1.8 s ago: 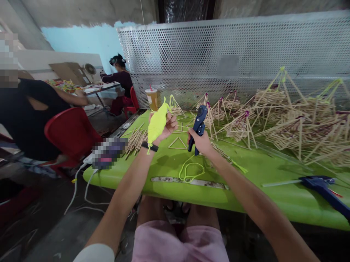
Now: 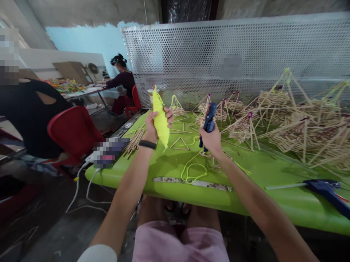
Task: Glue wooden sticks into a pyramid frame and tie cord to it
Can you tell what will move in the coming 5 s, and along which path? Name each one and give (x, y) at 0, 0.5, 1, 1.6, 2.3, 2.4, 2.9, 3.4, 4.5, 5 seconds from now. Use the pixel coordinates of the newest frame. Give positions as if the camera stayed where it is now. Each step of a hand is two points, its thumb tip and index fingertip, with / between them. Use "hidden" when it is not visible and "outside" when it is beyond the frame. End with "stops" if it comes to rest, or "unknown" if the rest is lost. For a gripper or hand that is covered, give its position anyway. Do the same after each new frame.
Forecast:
neon yellow cord bundle: (160, 120) (175, 122) (180, 124) (178, 128) (175, 128) (177, 129) (182, 130) (183, 132) (182, 129) (179, 127)
dark blue cutting pliers: (209, 123) (197, 126) (198, 126) (204, 124) (209, 121) (209, 121) (202, 125) (199, 127) (207, 126) (207, 126)
left hand: (157, 105)/(165, 109) (180, 120)/(179, 119) (187, 124)/(187, 122) (178, 119)/(184, 119) (176, 110)/(182, 116) (178, 111)/(184, 117) (188, 117)/(188, 122) (186, 120)/(187, 123) (188, 118)/(188, 121) (186, 115)/(186, 119)
right hand: (200, 129)/(204, 126) (182, 134)/(186, 132) (185, 130)/(188, 135) (192, 129)/(192, 132) (195, 126)/(197, 129) (195, 126)/(196, 129) (189, 131)/(192, 133) (185, 132)/(190, 135) (192, 130)/(195, 134) (191, 130)/(195, 135)

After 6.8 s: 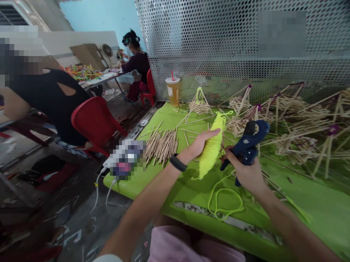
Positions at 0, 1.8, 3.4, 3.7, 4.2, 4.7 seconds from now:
neon yellow cord bundle: (212, 146) (212, 162) (189, 152) (188, 154) (200, 157) (200, 157)
dark blue cutting pliers: (247, 146) (241, 144) (247, 136) (247, 135) (274, 135) (284, 144)
left hand: (223, 130)/(221, 137) (213, 126)/(216, 134) (194, 130)/(189, 133) (192, 132)/(190, 136) (229, 158)/(230, 162) (252, 160)/(246, 163)
right hand: (222, 149)/(226, 150) (222, 152)/(224, 155) (231, 143)/(230, 144) (232, 141)/(234, 150) (246, 135)/(249, 151) (266, 135)/(259, 149)

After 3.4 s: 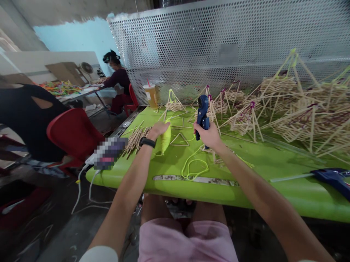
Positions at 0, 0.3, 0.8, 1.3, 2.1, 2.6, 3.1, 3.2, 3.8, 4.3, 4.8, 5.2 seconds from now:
neon yellow cord bundle: (165, 138) (163, 138) (169, 133) (169, 133) (169, 133) (170, 136) (169, 126) (168, 124) (161, 130) (161, 133) stops
dark blue cutting pliers: (203, 116) (202, 115) (215, 110) (219, 113) (228, 116) (222, 111) (211, 111) (210, 112) (201, 125) (207, 119) stops
left hand: (170, 124)/(167, 127) (169, 124)/(167, 129) (196, 137)/(197, 140) (206, 130)/(205, 136) (208, 138)/(196, 145) (181, 134)/(171, 132) (174, 121)/(175, 123) (172, 120)/(176, 123) (167, 130)/(160, 128) (193, 139)/(190, 138) (190, 132)/(191, 133) (153, 99)/(155, 100)
right hand: (193, 124)/(194, 125) (193, 121)/(197, 129) (200, 114)/(205, 126) (206, 108)/(210, 123) (216, 105)/(214, 119) (205, 111)/(208, 123) (199, 117)/(207, 131) (199, 118)/(206, 131) (194, 123)/(197, 133) (203, 110)/(202, 126) unknown

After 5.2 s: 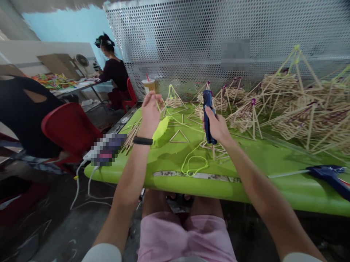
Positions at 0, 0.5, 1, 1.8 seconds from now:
dark blue cutting pliers: (208, 116) (211, 115) (211, 112) (206, 110)
left hand: (153, 93)/(155, 95) (165, 97)/(167, 97) (167, 96)/(171, 102) (193, 134)/(193, 137)
right hand: (207, 104)/(203, 121) (213, 101)/(203, 119) (211, 102)/(203, 118) (197, 116)/(204, 111)

